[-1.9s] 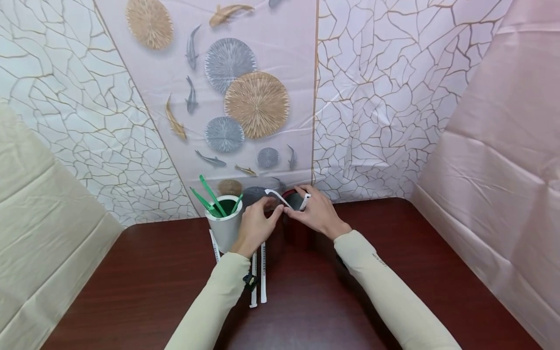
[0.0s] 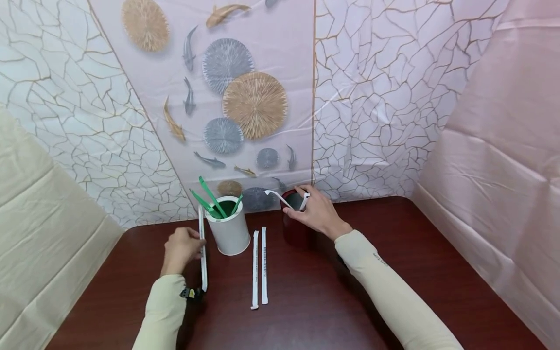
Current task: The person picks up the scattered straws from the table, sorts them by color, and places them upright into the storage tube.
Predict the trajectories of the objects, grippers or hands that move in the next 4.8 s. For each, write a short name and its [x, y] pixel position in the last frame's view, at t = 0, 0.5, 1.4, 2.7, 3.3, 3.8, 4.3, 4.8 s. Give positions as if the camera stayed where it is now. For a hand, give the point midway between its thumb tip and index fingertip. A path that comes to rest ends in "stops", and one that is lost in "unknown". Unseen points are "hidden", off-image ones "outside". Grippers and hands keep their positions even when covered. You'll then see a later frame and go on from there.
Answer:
white wrapped straw with print: [202, 249] [198, 169] [290, 177] [291, 189] stops
white wrapped straw with crimped ends: [255, 269] [255, 269] [255, 269] [255, 269] [253, 271] [255, 250] [270, 179] [277, 194]
left hand: [209, 238] [211, 178] [297, 175] [269, 244] [260, 261] [261, 240] [279, 174] [286, 189]

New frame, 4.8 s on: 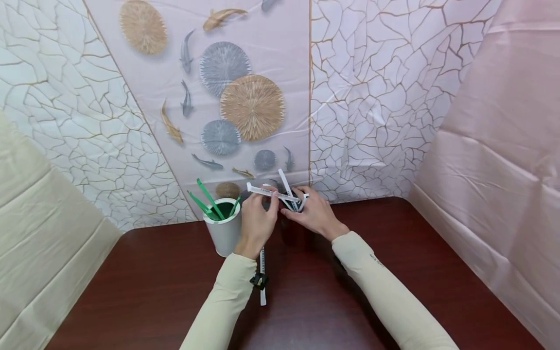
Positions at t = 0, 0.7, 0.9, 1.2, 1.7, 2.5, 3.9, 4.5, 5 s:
white wrapped straw with print: [263, 267] [263, 267] [263, 267] [263, 267] [263, 267] [261, 265] [279, 197] stops
left hand: [283, 190] [283, 210] [277, 202] [276, 194] [269, 218] [270, 256] [291, 200] [282, 182] [282, 190]

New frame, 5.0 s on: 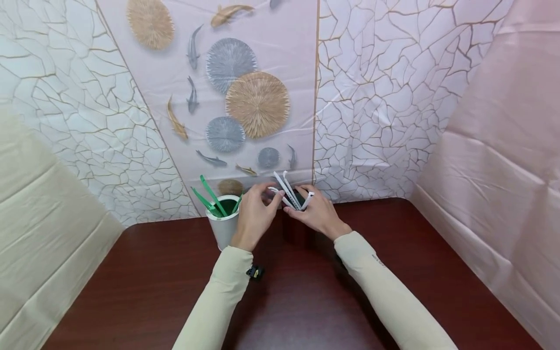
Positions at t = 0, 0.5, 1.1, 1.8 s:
white storage tube: [226, 225] [226, 225] [231, 225] [243, 219]
left hand: [285, 189] [226, 201] [225, 208] [238, 202]

